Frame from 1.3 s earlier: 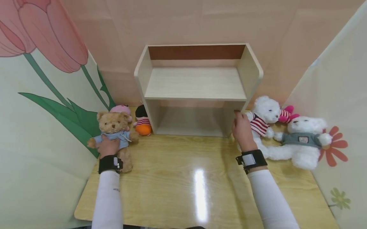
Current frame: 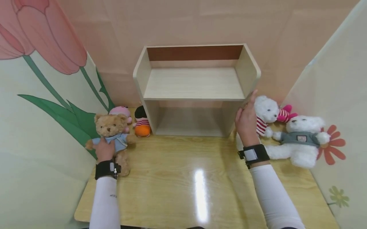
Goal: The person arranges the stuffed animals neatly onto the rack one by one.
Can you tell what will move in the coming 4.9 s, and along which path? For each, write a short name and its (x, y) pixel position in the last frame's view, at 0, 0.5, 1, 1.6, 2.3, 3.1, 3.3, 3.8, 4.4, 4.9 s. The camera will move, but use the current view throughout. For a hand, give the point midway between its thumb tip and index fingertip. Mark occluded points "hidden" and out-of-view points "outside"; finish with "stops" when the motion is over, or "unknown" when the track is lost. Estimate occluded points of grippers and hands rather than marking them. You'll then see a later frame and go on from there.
brown teddy bear in blue shirt: (112, 141) (114, 140) (114, 140) (122, 145) (172, 132) (175, 116) (175, 115) (177, 111) stops
left hand: (117, 140) (119, 138) (120, 137) (131, 138) (177, 124) (177, 108) (177, 106) (179, 103) (179, 104) (181, 107)

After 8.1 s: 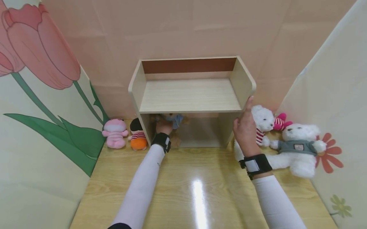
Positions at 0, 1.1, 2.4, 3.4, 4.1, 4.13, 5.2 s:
left hand: (174, 119) (174, 118) (173, 119) (175, 119) (175, 121) (175, 121) (147, 108)
right hand: (254, 110) (254, 110) (253, 110) (253, 110) (248, 121) (249, 123) (263, 141)

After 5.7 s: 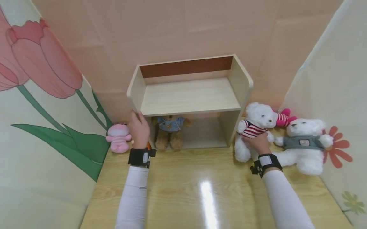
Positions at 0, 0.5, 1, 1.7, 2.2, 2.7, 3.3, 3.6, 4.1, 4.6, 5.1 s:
white teddy bear in red-striped shirt: (253, 131) (253, 131) (256, 135) (247, 139) (248, 139) (240, 150) (208, 138) (206, 128) (199, 122) (194, 122) (193, 122)
right hand: (263, 134) (262, 133) (265, 139) (256, 140) (257, 137) (250, 152) (216, 137) (215, 125) (212, 116) (203, 115) (203, 116)

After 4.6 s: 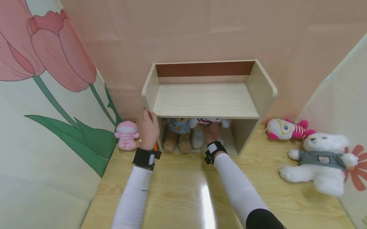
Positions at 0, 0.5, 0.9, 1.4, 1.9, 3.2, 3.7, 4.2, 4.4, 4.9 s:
left hand: (160, 111) (160, 111) (169, 125) (171, 123) (170, 124) (175, 129) (176, 129) (174, 127) (174, 127) (174, 131)

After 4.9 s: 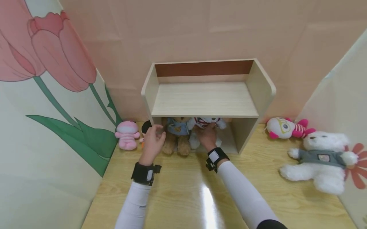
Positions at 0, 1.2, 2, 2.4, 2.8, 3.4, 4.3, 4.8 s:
white teddy bear in gray-green sweater: (322, 160) (323, 158) (333, 166) (335, 169) (330, 170) (321, 170) (272, 180) (224, 155)
left hand: (173, 130) (197, 144) (198, 146) (199, 147) (198, 150) (185, 144) (173, 130) (183, 132)
right hand: (213, 124) (333, 153) (344, 164) (351, 171) (346, 169) (337, 172) (283, 178) (236, 153)

